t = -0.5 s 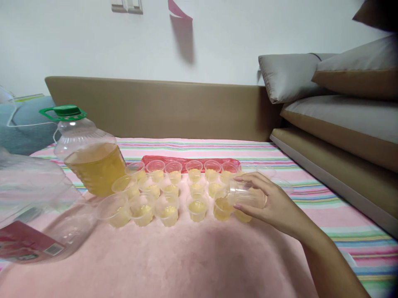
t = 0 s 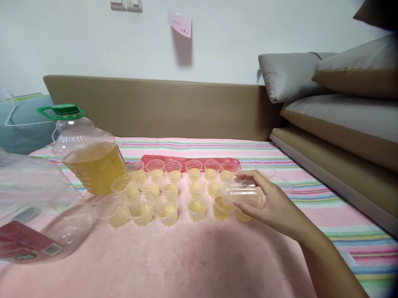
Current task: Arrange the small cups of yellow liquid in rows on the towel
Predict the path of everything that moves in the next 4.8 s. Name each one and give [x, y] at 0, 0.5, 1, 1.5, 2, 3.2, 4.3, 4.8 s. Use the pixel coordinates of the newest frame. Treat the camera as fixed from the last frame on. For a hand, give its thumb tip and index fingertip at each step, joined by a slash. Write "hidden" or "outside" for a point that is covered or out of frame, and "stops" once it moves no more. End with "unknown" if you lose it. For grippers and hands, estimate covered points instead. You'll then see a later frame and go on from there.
small clear plastic cup: [240, 195] [234, 190] [234, 191] [232, 188] stops
right hand: [238, 199]/[235, 178] [234, 193]/[234, 168] [237, 197]/[240, 167] [234, 192]/[263, 152] [236, 194]/[243, 165] [247, 188]/[248, 163] [247, 190]/[242, 172] [246, 189]/[242, 171]

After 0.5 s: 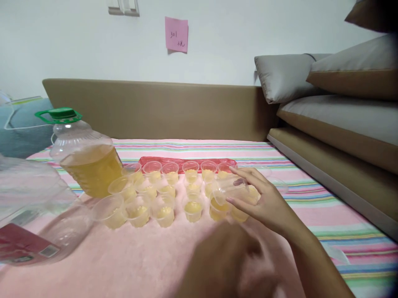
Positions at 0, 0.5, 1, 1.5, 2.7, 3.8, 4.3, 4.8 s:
left hand: [276, 282]/[275, 255] [226, 210]/[221, 181] [224, 202]/[217, 181] [224, 203]/[218, 181] [221, 204]/[218, 179] stops
right hand: [229, 194]/[228, 169] [232, 198]/[235, 168] [228, 193]/[256, 153] [230, 195]/[237, 166] [240, 189]/[241, 165] [240, 191]/[236, 174] stops

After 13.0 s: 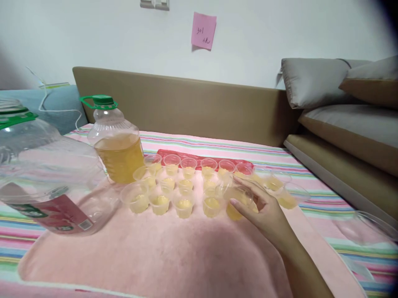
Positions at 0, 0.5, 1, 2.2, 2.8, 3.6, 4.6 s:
small clear plastic cup: [235, 195] [232, 197] [229, 192] [227, 190] [224, 187] [227, 187] [227, 187]
right hand: [232, 198]/[233, 178] [232, 200]/[232, 178] [230, 201]/[230, 180] [227, 198]/[233, 173] [232, 189]/[240, 164] [236, 189]/[244, 162] [234, 192]/[234, 170]

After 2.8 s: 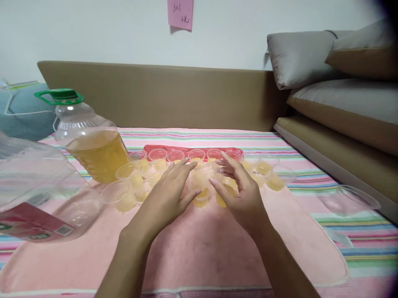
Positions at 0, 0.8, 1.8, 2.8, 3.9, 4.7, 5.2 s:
left hand: [198, 188]/[197, 165] [199, 187]/[200, 164] [202, 187]/[201, 164] [202, 187]/[202, 170] [200, 188]/[204, 165] [201, 188]/[204, 160] [201, 187]/[203, 161]
right hand: [214, 179]/[220, 152] [217, 179]/[222, 150] [215, 181]/[213, 159] [213, 181]/[221, 151] [214, 183]/[213, 161] [215, 182]/[221, 153] [215, 181]/[225, 151]

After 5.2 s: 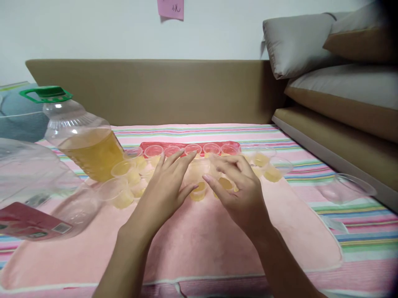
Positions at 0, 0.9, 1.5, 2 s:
right hand: [208, 175]/[217, 144] [208, 176]/[210, 151] [207, 177]/[208, 154] [208, 177]/[227, 136]

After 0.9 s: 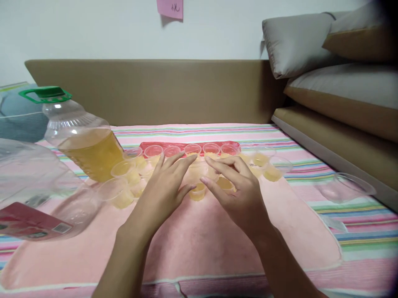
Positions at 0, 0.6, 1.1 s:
right hand: [208, 176]/[209, 150] [207, 176]/[208, 154] [207, 176]/[227, 136]

